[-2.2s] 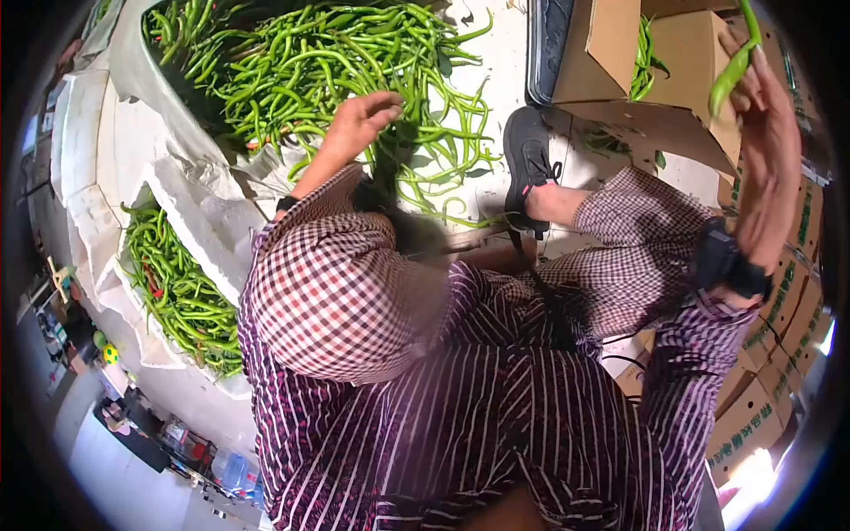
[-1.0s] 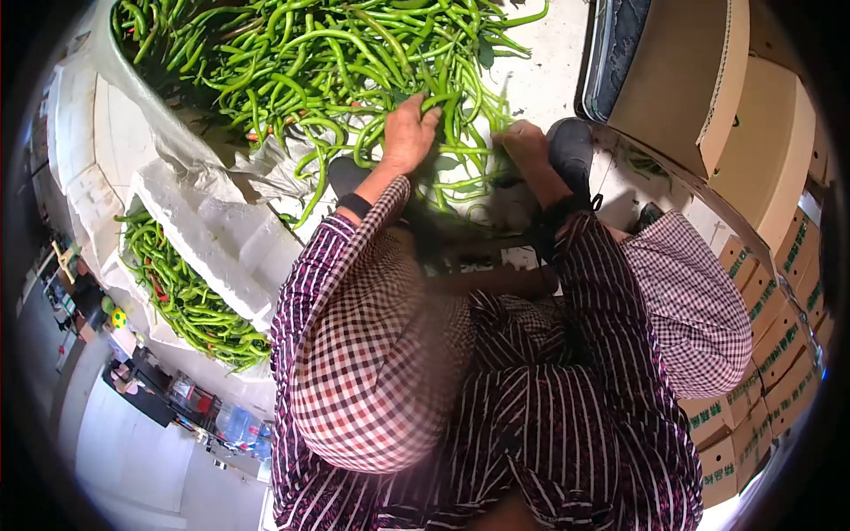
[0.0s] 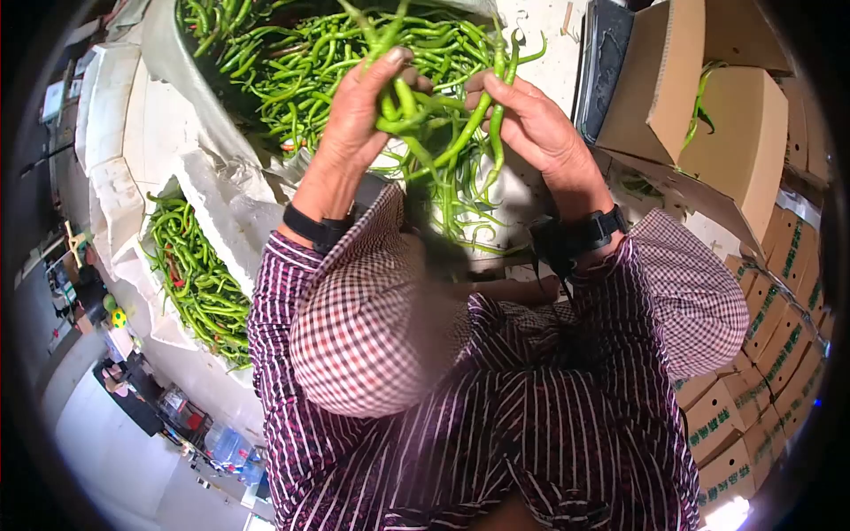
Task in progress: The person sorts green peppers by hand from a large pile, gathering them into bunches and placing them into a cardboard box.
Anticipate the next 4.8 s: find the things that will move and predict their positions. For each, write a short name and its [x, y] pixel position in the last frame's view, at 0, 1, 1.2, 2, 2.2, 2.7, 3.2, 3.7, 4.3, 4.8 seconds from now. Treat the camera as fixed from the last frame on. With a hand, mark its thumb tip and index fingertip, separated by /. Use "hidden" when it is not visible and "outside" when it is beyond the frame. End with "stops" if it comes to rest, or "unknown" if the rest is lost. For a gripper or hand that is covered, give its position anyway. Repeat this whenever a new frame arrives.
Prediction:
bunch of green peppers: [401, 104] [282, 332] [363, 258] [444, 217] [463, 213] [451, 220] [475, 238] [450, 218] [449, 235] [449, 238]
small bunch of green peppers: [491, 100] [594, 226] [526, 298] [642, 213] [532, 240] [576, 256] [570, 276] [601, 275] [583, 302] [582, 294]
left hand: [399, 53]/[413, 58] [206, 457]/[252, 402] [281, 330]/[341, 266] [466, 251]/[465, 165] [496, 244]/[498, 167] [481, 240]/[486, 192] [517, 288]/[518, 239] [489, 243]/[484, 206] [480, 287]/[474, 235] [483, 274]/[474, 233]
right hand: [494, 78]/[469, 85] [632, 176]/[562, 168] [525, 272]/[472, 256] [592, 242]/[586, 214] [494, 288]/[497, 249] [548, 286]/[556, 253] [542, 313]/[524, 279] [577, 295]/[555, 271] [593, 311]/[588, 288] [559, 327]/[560, 301]

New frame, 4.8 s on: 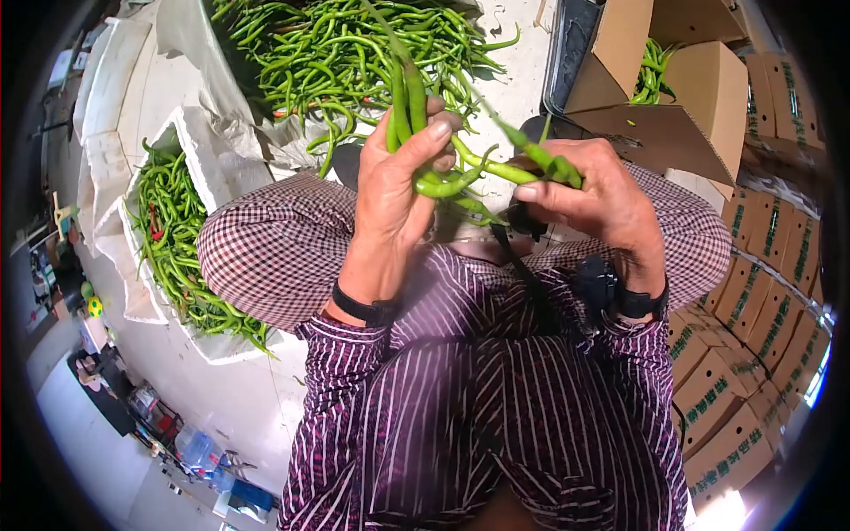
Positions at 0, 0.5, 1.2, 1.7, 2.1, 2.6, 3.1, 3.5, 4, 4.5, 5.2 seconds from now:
bunch of green peppers: [418, 139] [430, 143] [492, 121] [545, 120] [562, 119] [787, 155] [689, 77] hidden hidden hidden hidden
small bunch of green peppers: [545, 162] [559, 151] hidden hidden hidden hidden hidden hidden hidden hidden hidden
bunch of curved green peppers: hidden hidden hidden hidden hidden hidden hidden hidden [406, 128] [399, 130] [371, 88]
left hand: [445, 128]/[438, 103] [452, 124]/[449, 103] [419, 104]/[480, 97] [382, 114]/[399, 94] [452, 127]/[465, 117] [435, 154]/[443, 125] [246, 145]/[249, 128] [428, 173]/[420, 165] [401, 126]/[390, 127] [399, 144]/[385, 140] [369, 99]/[361, 99]
right hand: [527, 190]/[526, 180] [531, 182]/[537, 176] [475, 147]/[472, 121] [565, 99]/[543, 80] [584, 114]/[562, 76] [806, 137]/[784, 101] [774, 123]/[750, 92] [512, 149]/[499, 146] [441, 156]/[441, 159] [440, 147]/[438, 153] [403, 108]/[392, 115]

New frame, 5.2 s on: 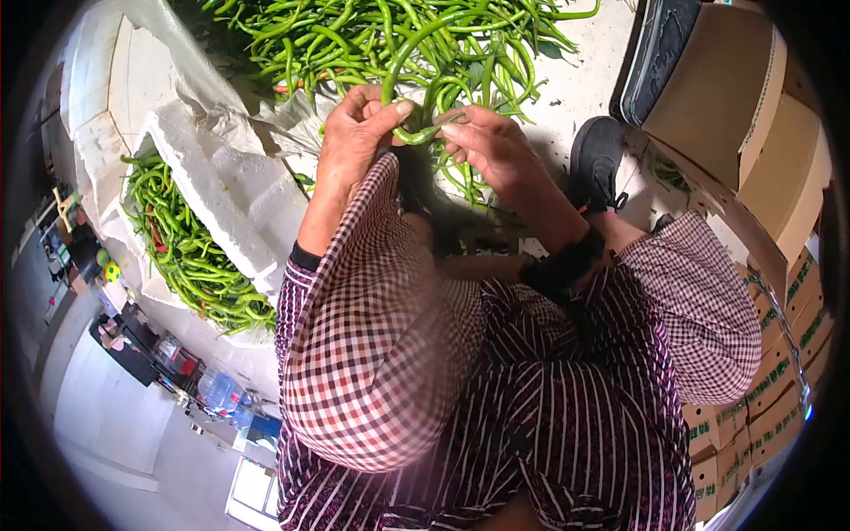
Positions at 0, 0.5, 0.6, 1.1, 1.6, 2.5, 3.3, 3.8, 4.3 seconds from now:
bunch of curved green peppers: [405, 86] [445, 108] [447, 109] [450, 95] [446, 94] [427, 70] [222, 123] [143, 345] [271, 371]
left hand: [402, 104]/[390, 99] [439, 135]/[430, 109] [436, 133]/[425, 112] [444, 112]/[434, 97] [450, 110]/[442, 98] [442, 84]/[448, 66] [234, 155]/[271, 75] [157, 458]/[127, 258] [355, 407]/[320, 341]
right hand: [454, 128]/[434, 127] [483, 151]/[490, 149] [473, 151]/[475, 147] [462, 135]/[458, 125] [482, 130]/[474, 120] [454, 121]/[435, 94] outside [293, 437]/[239, 225] [609, 439]/[569, 357]

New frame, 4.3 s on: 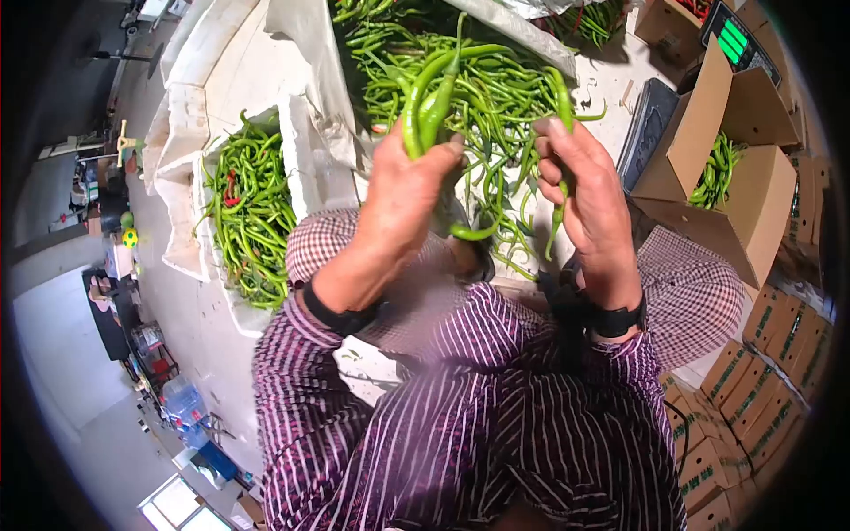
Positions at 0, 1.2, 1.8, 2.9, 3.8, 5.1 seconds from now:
bunch of curved green peppers: [432, 126] [541, 193] [546, 192] [553, 222] [591, 220] [812, 233]
left hand: [462, 144]/[455, 125] [537, 201]/[536, 171] [527, 182]/[537, 174] [536, 192]/[537, 193] [187, 237]/[174, 227] [502, 242]/[503, 216]
right hand: [554, 127]/[539, 127] [546, 181]/[539, 162] [529, 211]/[525, 188] [563, 217]/[547, 196] [605, 215]/[585, 179] [820, 209]/[810, 194]

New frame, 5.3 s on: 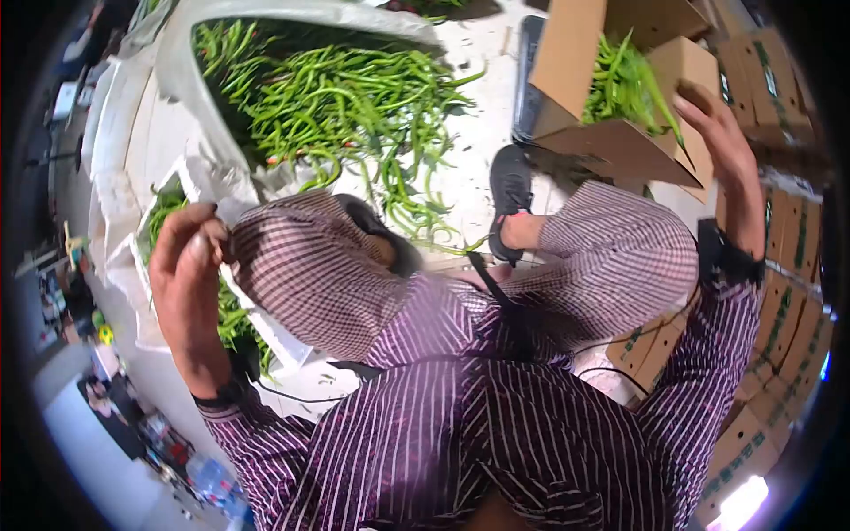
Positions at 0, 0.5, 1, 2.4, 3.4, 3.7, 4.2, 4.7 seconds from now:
large bunch of long green peppers: hidden hidden [355, 107] [343, 122] [352, 104] [349, 103] [336, 88] [229, 82]
few long green peppers: hidden hidden hidden [406, 92] [398, 97] [379, 82] [364, 86] [388, 72]
left hand: [198, 239]/[209, 208] [334, 143]/[340, 138] [361, 113]/[355, 118] [333, 143]/[339, 142] [366, 108]/[353, 116] [359, 106]/[364, 108] [356, 99]/[356, 91] [210, 56]/[235, 47]
right hand: [679, 100]/[681, 86] [421, 121]/[427, 104] [379, 55]/[398, 44] [395, 122]/[398, 121] [386, 94]/[388, 97] [364, 108]/[372, 106] [363, 113]/[360, 96] [383, 55]/[370, 54]

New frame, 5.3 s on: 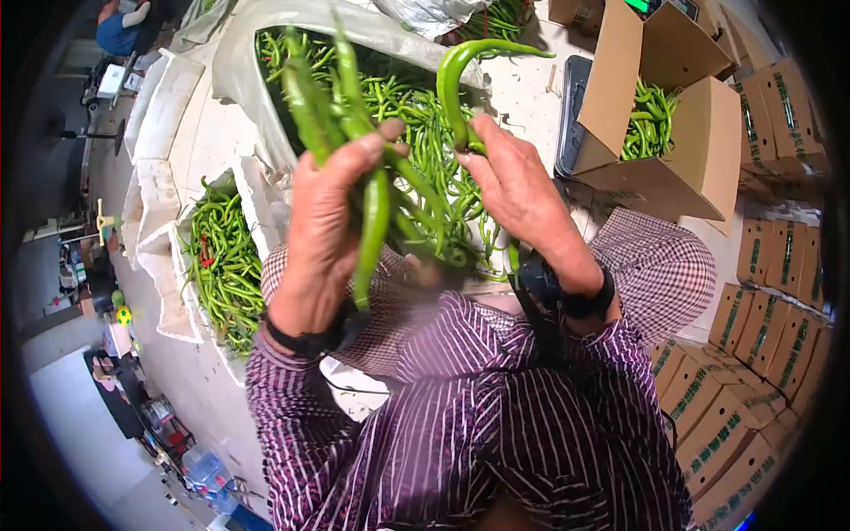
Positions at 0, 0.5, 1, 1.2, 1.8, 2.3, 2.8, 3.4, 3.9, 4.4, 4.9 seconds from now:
large bunch of long green peppers: [352, 146] [413, 181] [448, 191] [468, 199] [439, 182] [429, 178] [432, 181] [433, 190] [368, 185] [390, 192] [400, 206]
few long green peppers: [461, 113] [471, 178] [525, 159] [510, 190] [516, 164] [515, 175] [503, 191] [486, 206] [615, 183] hidden hidden
left hand: [378, 142]/[383, 129] [427, 164]/[427, 156] [469, 185]/[463, 175] [490, 201]/[486, 183] [454, 181]/[460, 171] [437, 171]/[440, 161] [447, 178]/[448, 166] [450, 180]/[446, 169] [343, 163]/[349, 153] [387, 180]/[385, 157] [407, 197]/[408, 168]
right hand: [470, 156]/[477, 140] [482, 193]/[471, 163] [550, 120]/[534, 121] [505, 176]/[497, 177] [499, 178]/[491, 160] [508, 194]/[505, 167] [498, 207]/[492, 187] [483, 230]/[482, 200] [607, 202]/[610, 174] [589, 149]/[583, 125] [437, 211]/[442, 211]

